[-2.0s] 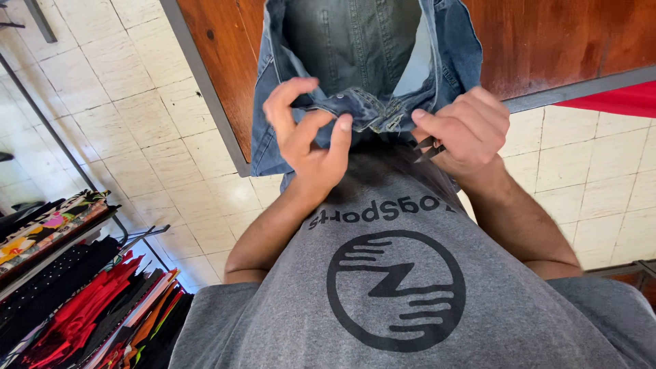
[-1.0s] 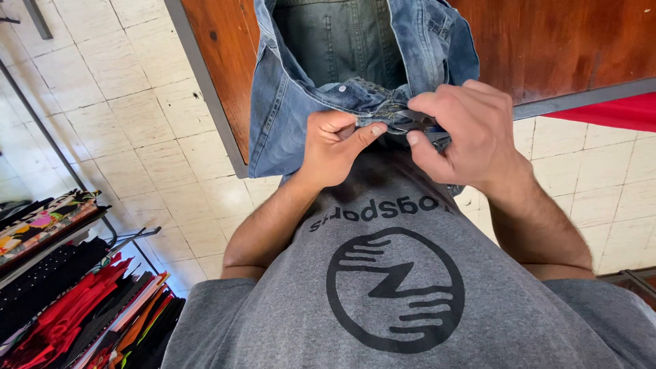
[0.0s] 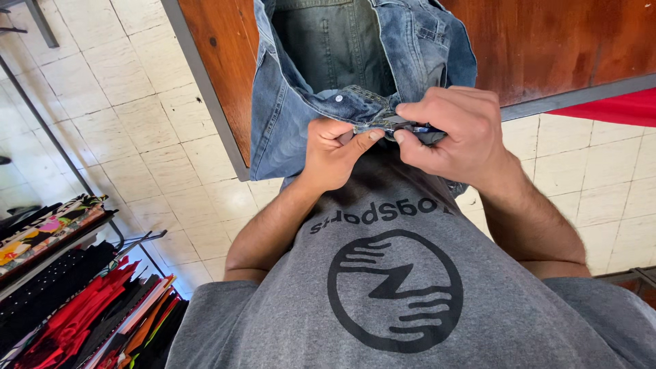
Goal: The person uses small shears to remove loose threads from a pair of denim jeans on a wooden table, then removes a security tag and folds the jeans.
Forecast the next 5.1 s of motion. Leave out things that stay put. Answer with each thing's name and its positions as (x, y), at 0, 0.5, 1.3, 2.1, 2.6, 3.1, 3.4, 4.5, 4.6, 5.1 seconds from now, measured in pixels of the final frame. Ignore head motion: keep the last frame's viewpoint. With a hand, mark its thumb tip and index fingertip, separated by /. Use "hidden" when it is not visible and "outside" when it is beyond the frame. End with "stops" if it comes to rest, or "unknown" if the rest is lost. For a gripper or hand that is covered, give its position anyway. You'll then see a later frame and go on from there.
blue denim jeans: (359, 77) (357, 77) (357, 82) (361, 79) (365, 81) (333, 115) (311, 126) (336, 59) (336, 55) (347, 46)
small blue-handled thread shears: (412, 127) (410, 131) (394, 134) (413, 133) (436, 116) (417, 115) (406, 153) (399, 6) (400, 9) (377, 31)
left hand: (373, 135)/(371, 133) (381, 135)/(381, 127) (385, 142)/(373, 150) (389, 138)/(385, 130) (370, 132)/(373, 122) (313, 94)/(289, 119) (290, 92)/(243, 113) outside outside outside
right hand: (397, 127)/(401, 114) (396, 126)/(400, 120) (380, 130)/(393, 123) (389, 140)/(408, 120) (404, 103)/(402, 100) (377, 123)/(378, 97) (371, 141)/(368, 125) (389, 6)/outside outside (355, 23)/(351, 12)

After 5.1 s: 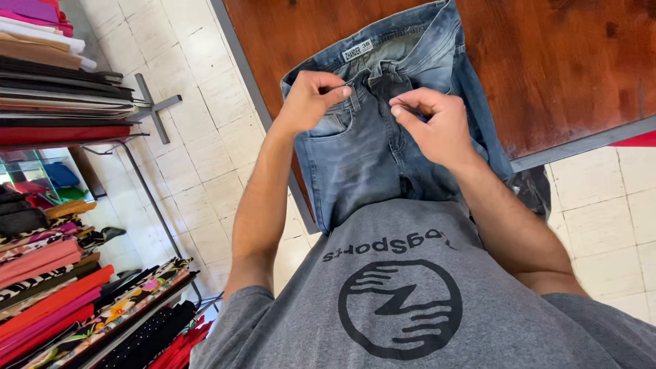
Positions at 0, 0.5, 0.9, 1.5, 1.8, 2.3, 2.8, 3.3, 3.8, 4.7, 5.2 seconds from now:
blue denim jeans: (392, 123) (417, 122) (421, 127) (419, 124) (418, 124) (415, 121) (408, 127) (412, 128) (412, 130) (418, 128) (417, 128)
small blue-handled thread shears: (414, 112) (415, 131) (422, 141) (393, 150) (390, 152) (404, 162) (402, 156) (420, 135) (414, 149) (395, 158) (393, 157)
left hand: (349, 94)/(348, 95) (386, 142)/(382, 132) (369, 135)/(374, 136) (377, 148)/(381, 148) (378, 151)/(382, 150) (373, 145)/(372, 146) (366, 153)/(377, 137) (378, 155)/(386, 153) (384, 156)/(383, 153) (388, 159)/(387, 159) (386, 158)/(387, 157)
right hand: (396, 109)/(392, 103) (387, 134)/(389, 131) (404, 137)/(401, 134) (393, 158)/(391, 158) (391, 159)/(392, 160) (373, 156)/(385, 152) (385, 150)/(383, 156) (388, 147)/(395, 147) (387, 147)/(397, 155) (398, 159)/(406, 167) (397, 161)/(402, 169)

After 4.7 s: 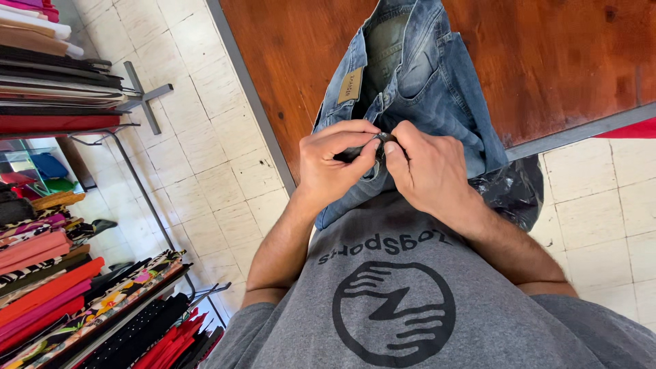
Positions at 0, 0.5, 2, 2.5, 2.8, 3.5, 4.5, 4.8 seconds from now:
blue denim jeans: (412, 108) (411, 108) (383, 109) (384, 108) (385, 108) (389, 111) (394, 140) (397, 138)
small blue-handled thread shears: (387, 138) (385, 138) (398, 119) (400, 119) (394, 111) (363, 125) (372, 135) (373, 135)
left hand: (380, 139)/(379, 138) (378, 138)/(379, 137) (294, 97)/(291, 88) (254, 82)/(257, 80) (292, 83)/(290, 97) (319, 106)/(328, 113) (328, 125)/(319, 151) (334, 124)/(327, 149)
right hand: (391, 140)/(399, 149) (390, 141)/(395, 152) (388, 117)/(383, 115) (388, 119)/(384, 116) (381, 118)/(380, 104) (346, 129)/(346, 116) (364, 136)/(365, 128) (363, 135)/(367, 128)

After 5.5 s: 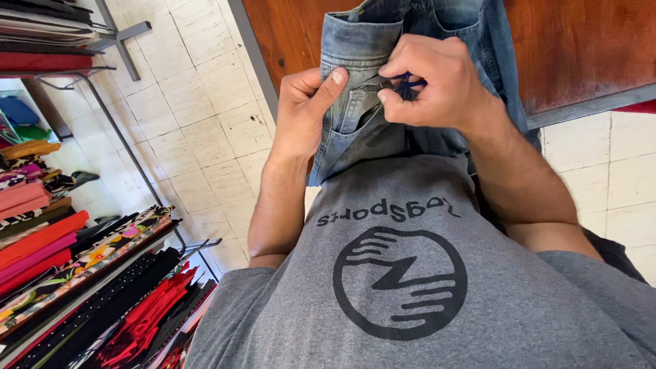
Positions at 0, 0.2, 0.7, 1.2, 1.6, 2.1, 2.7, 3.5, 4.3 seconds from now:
blue denim jeans: (410, 87) (409, 93) (396, 64) (396, 64) (396, 64) (401, 55) (403, 54) (392, 60) (398, 59)
small blue-handled thread shears: (397, 85) (396, 87) (429, 59) (424, 55) (435, 40) (435, 32) (438, 52) (442, 83) (471, 59)
left hand: (343, 73)/(343, 101) (345, 72)/(337, 103) (268, 29)/(256, 16) (324, 30)/(323, 6) (330, 14)/(317, 40) outside outside (375, 1)/outside (314, 51)/(315, 39)
right hand: (383, 86)/(386, 72) (382, 89)/(385, 75) (417, 63)/(424, 49) (410, 56)/(420, 46) (416, 41)/(429, 29) (421, 31)/(430, 26) (422, 23)/(435, 14) (415, 104)/(432, 101) (450, 58)/(460, 58)

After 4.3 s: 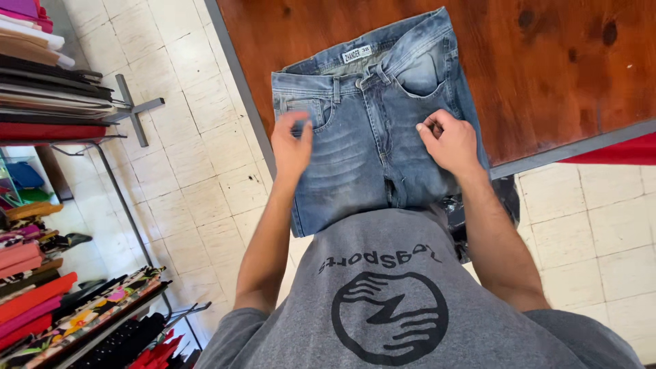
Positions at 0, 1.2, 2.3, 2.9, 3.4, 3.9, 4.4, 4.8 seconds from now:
blue denim jeans: (377, 128) (389, 124) (372, 159) (370, 182) (369, 184) (374, 185) (371, 179) (373, 169)
small blue-handled thread shears: (436, 128) (439, 123) (351, 107) (346, 152) (348, 166) (352, 166) (353, 153) (369, 128)
left hand: (308, 122)/(308, 114) (315, 77)/(311, 82) (308, 157)/(324, 165) (322, 180)/(330, 189) (330, 187)/(336, 195) (334, 188)/(341, 194) (339, 175)/(340, 169) (309, 170)/(307, 157)
right hand: (419, 127)/(426, 127) (425, 124)/(433, 124) (332, 124)/(327, 104) (351, 158)/(349, 149) (349, 173)/(354, 157) (352, 171)/(360, 157) (339, 184)/(338, 146) (342, 143)/(346, 133)

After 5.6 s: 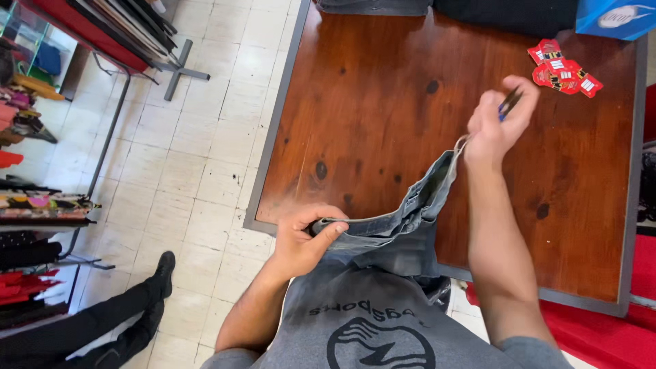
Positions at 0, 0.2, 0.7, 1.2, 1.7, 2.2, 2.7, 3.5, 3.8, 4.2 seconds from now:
blue denim jeans: (390, 234) (401, 235) (398, 243) (384, 226) (376, 223) (373, 217) (377, 217) (371, 218) (361, 217) (345, 212)
small blue-handled thread shears: (508, 104) (523, 86) (519, 82) (487, 203) (425, 166) (396, 125) (343, 178) (357, 173) (359, 160) (351, 156)
left hand: (347, 221)/(345, 218) (349, 225)/(349, 226) (346, 231)/(347, 230) (318, 199)/(318, 198) (324, 188)/(328, 183) (322, 180)/(325, 176) (322, 180)/(326, 175) (322, 182)/(319, 178) (315, 187)/(320, 170) (303, 176)/(306, 168)
right hand: (490, 90)/(501, 89) (499, 70)/(532, 63) (499, 67)/(509, 63) (439, 218)/(457, 207) (380, 179)/(400, 140) (393, 137)/(378, 106) (347, 179)/(345, 168) (332, 178)/(341, 176) (329, 170)/(340, 165) (325, 165)/(335, 165)

